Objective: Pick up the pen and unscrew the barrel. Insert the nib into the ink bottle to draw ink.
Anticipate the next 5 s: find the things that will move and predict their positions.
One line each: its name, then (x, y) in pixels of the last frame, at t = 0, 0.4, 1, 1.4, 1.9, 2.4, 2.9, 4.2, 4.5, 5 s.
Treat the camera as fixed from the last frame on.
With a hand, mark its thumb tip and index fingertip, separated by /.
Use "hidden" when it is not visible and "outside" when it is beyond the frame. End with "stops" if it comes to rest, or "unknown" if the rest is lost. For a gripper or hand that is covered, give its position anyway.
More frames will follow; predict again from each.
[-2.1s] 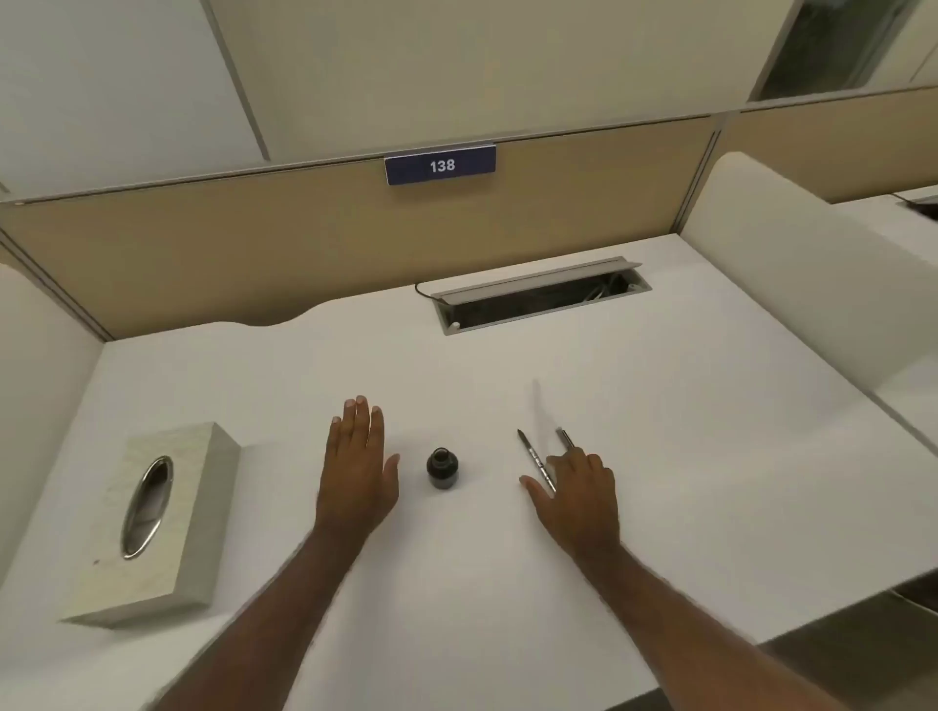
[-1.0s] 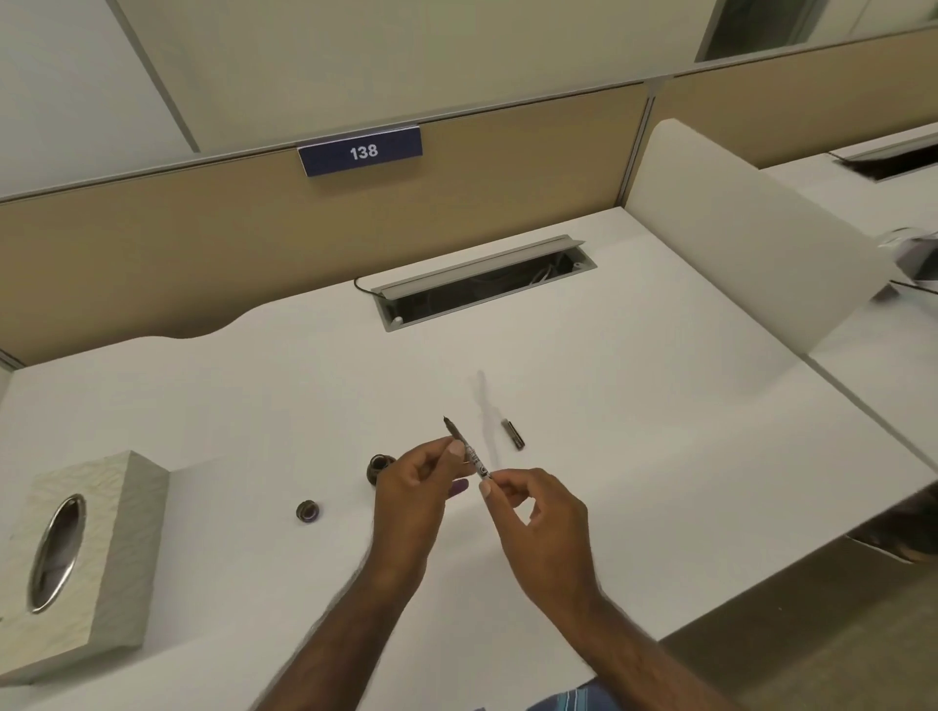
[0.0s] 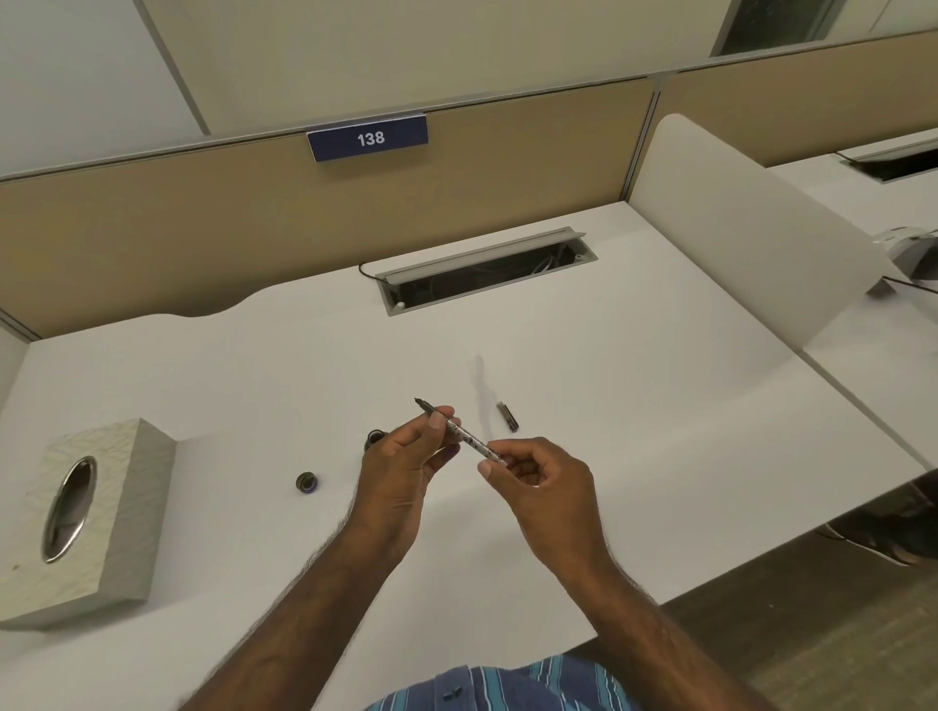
fountain pen nib section with red-tipped converter: (435, 415) (442, 418) (438, 428) (436, 431) (438, 430) (443, 425) (446, 427) (379, 460) (377, 454) (380, 444)
patterned silver pen barrel: (479, 447) (482, 450) (478, 456) (472, 461) (475, 466) (482, 456) (492, 456) (471, 425) (466, 422) (445, 425)
left hand: (438, 418)/(458, 419) (448, 424)/(464, 422) (443, 435)/(459, 434) (441, 440)/(457, 437) (443, 437)/(458, 437) (451, 433)/(466, 431) (458, 434)/(467, 429) (361, 454)/(375, 447) (360, 450)/(374, 442) (363, 441)/(379, 433)
right hand: (488, 461)/(493, 449) (494, 461)/(501, 450) (489, 469)/(491, 457) (492, 470)/(487, 458) (497, 471)/(485, 464) (495, 472)/(491, 454) (507, 472)/(500, 455) (481, 441)/(490, 448) (473, 429)/(478, 432) (404, 460)/(407, 452)

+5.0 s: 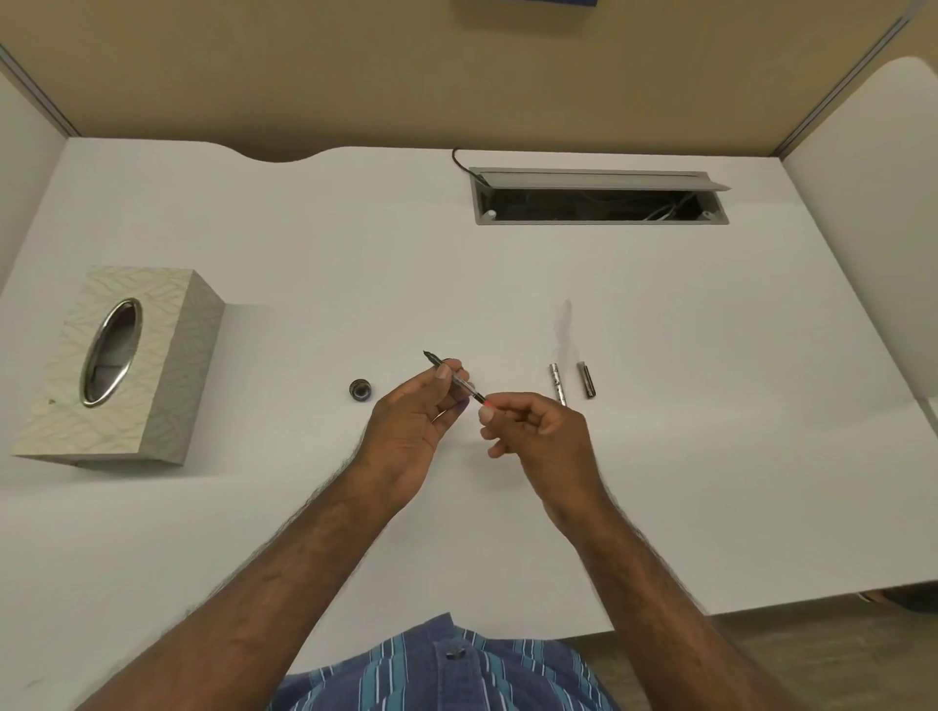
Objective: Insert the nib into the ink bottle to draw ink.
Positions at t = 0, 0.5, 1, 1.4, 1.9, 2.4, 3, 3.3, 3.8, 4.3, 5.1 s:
fountain pen nib section with red-tipped converter: (460, 381) (496, 358) (467, 350) (452, 354) stops
left hand: (445, 374)/(462, 369) (415, 385)/(418, 376) (450, 374)/(446, 351) (447, 369)/(449, 357) stops
right hand: (489, 410)/(492, 401) (529, 366)/(527, 358) (483, 339)/(474, 331) (465, 342)/(456, 333) (457, 332)/(462, 334) (455, 328)/(465, 335) (456, 335)/(458, 332) (455, 334)/(460, 328) (459, 332)/(464, 332) (453, 330)/(459, 327) (459, 336)/(459, 332)

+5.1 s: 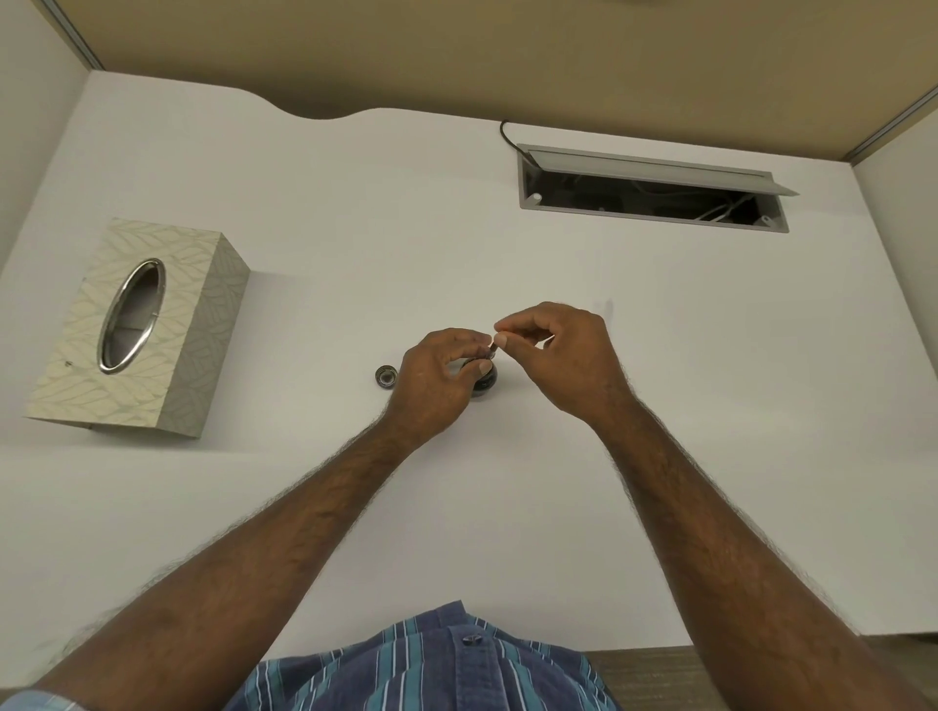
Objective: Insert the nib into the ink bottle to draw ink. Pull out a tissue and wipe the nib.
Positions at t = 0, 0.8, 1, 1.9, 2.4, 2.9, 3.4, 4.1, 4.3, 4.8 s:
fountain pen nib section with red-tipped converter: (491, 350) (491, 351) (492, 351) (500, 349) (518, 357) (537, 364) (529, 378) (503, 401) (494, 388) (423, 365)
left hand: (483, 360)/(490, 351) (482, 363)/(489, 352) (482, 362)/(489, 352) (453, 357)/(468, 338) (453, 358)/(459, 355) (515, 374)/(522, 386) (513, 365)/(519, 379) (497, 384)/(494, 406) (438, 369)/(441, 395) (140, 293)/(149, 295)
right hand: (502, 336)/(503, 331) (501, 335)/(507, 333) (502, 338)/(500, 331) (520, 338)/(517, 332) (550, 345)/(550, 345) (579, 376)/(574, 374) (559, 406)/(546, 403) (511, 408)/(503, 412) (499, 403)/(486, 400) (425, 381)/(416, 372)

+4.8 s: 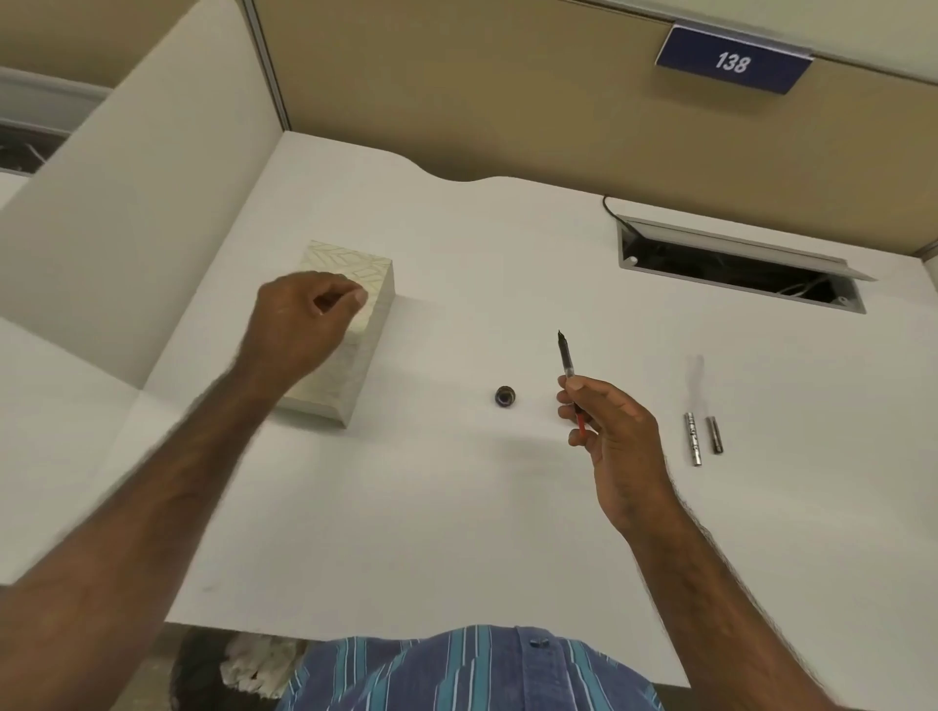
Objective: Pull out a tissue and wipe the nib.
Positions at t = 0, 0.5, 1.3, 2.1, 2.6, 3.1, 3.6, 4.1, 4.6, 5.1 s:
fountain pen nib section with red-tipped converter: (572, 380) (531, 367) (525, 371) (533, 379) (537, 381) (548, 374) (566, 398) (620, 416) (644, 444) (653, 457)
white paper tissue: hidden hidden hidden (322, 315) (315, 297) (380, 275) (528, 365) (619, 385) (644, 393) (646, 406)
left hand: (358, 295)/(359, 298) (319, 334)/(321, 307) (320, 326)/(325, 312) (316, 328)/(318, 324) (293, 288)/(296, 280) (356, 267)/(351, 279) (491, 347)/(523, 342) (593, 384)/(608, 380) (624, 378)/(645, 378) (624, 391)/(646, 393)
right hand: (573, 392)/(563, 386) (532, 378)/(523, 373) (526, 382)/(518, 378) (532, 385)/(524, 382) (536, 390)/(529, 387) (547, 387)/(537, 381) (571, 410)/(565, 407) (626, 428)/(622, 423) (632, 437)/(628, 438) (643, 452)/(646, 454)

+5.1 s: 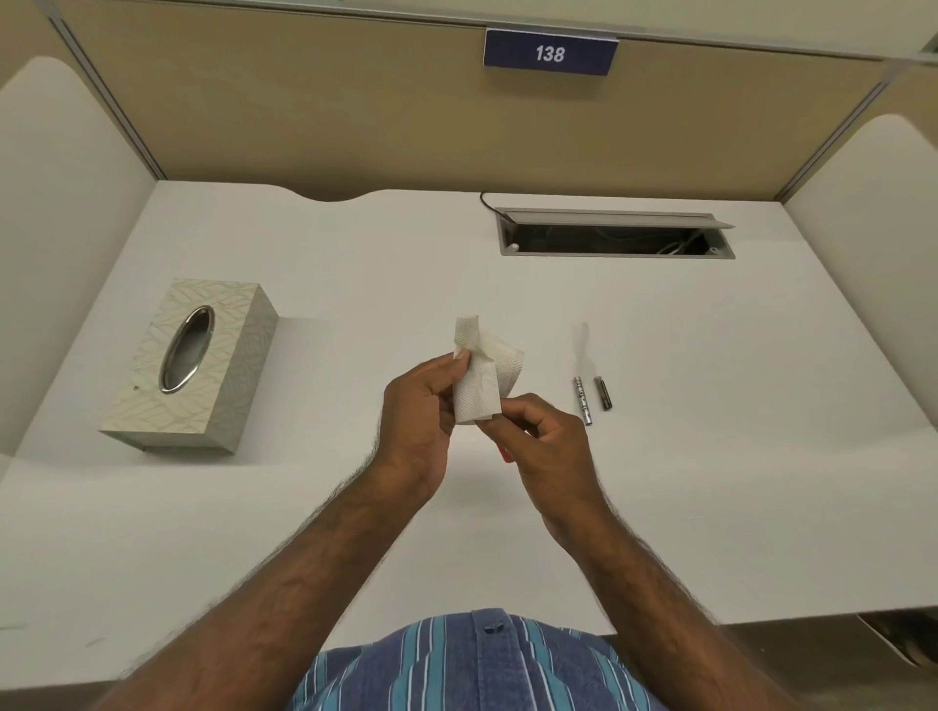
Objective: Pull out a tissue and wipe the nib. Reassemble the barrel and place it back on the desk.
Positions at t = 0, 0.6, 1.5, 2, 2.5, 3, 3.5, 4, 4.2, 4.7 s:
fountain pen nib section with red-tipped converter: (492, 416) (509, 406) (502, 421) (502, 419) (513, 420) (552, 413) (557, 409) (558, 390) (553, 388) (540, 382)
white paper tissue: (484, 371) (466, 377) (491, 378) (489, 379) (469, 360) (477, 398) (511, 432) (514, 418) (509, 415) (499, 413)
left hand: (461, 361)/(481, 359) (458, 359)/(472, 364) (480, 384)/(491, 373) (472, 368)/(482, 385) (456, 346)/(464, 349) (485, 382)/(504, 376) (546, 390)/(549, 403) (548, 367)/(547, 380) (544, 365)/(540, 379) (529, 360)/(528, 372)
right hand: (483, 413)/(484, 415) (510, 411)/(508, 413) (494, 413)/(493, 423) (498, 415)/(494, 417) (516, 425)/(511, 431) (553, 417)/(548, 420) (563, 415)/(556, 420) (594, 409)/(600, 413) (590, 415)/(603, 420) (595, 419)/(597, 427)

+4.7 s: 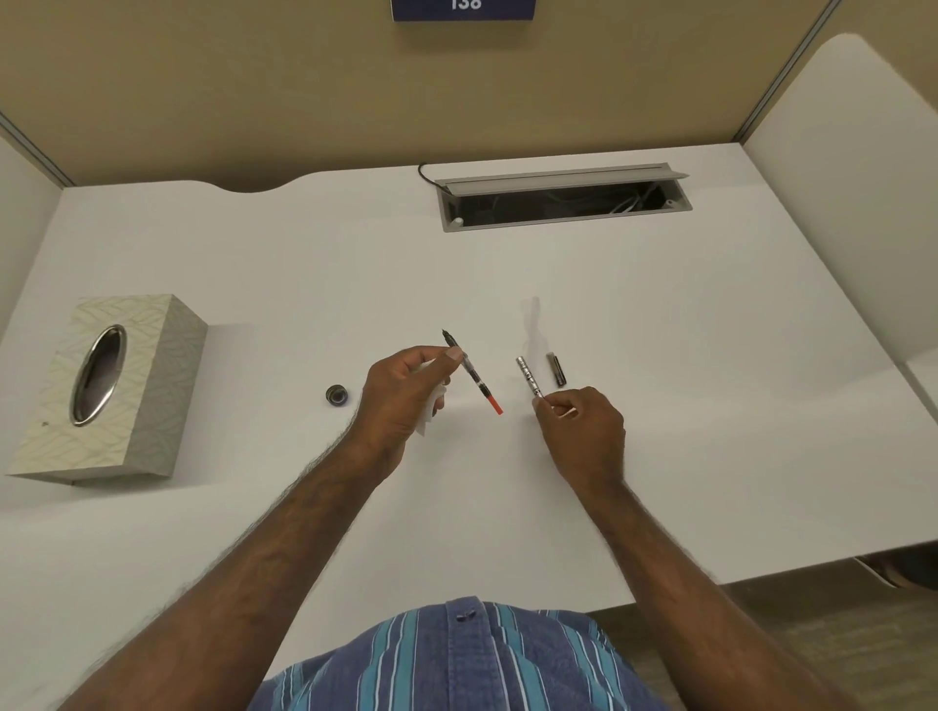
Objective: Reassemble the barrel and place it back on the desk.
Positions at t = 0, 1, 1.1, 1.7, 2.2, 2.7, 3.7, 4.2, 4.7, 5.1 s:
fountain pen nib section with red-tipped converter: (472, 372) (449, 356) (448, 355) stops
patterned silver pen barrel: (529, 378) (502, 420) (500, 419) (490, 398) (487, 389) (483, 390) (486, 389) (491, 384) (490, 383) (495, 390)
white paper tissue: (431, 410) (411, 396) (409, 395) (426, 406) stops
left hand: (456, 352)/(460, 363) (428, 341)/(438, 348) (426, 341)/(436, 348) (450, 350)/(456, 360) stops
right hand: (543, 401)/(547, 408) (523, 453)/(529, 457) (521, 453)/(527, 457) (510, 431)/(519, 432) (508, 422)/(516, 420) (502, 422)/(509, 424) (516, 413)/(503, 421) (512, 408)/(504, 413) (516, 399)/(497, 419) (525, 396)/(499, 417)

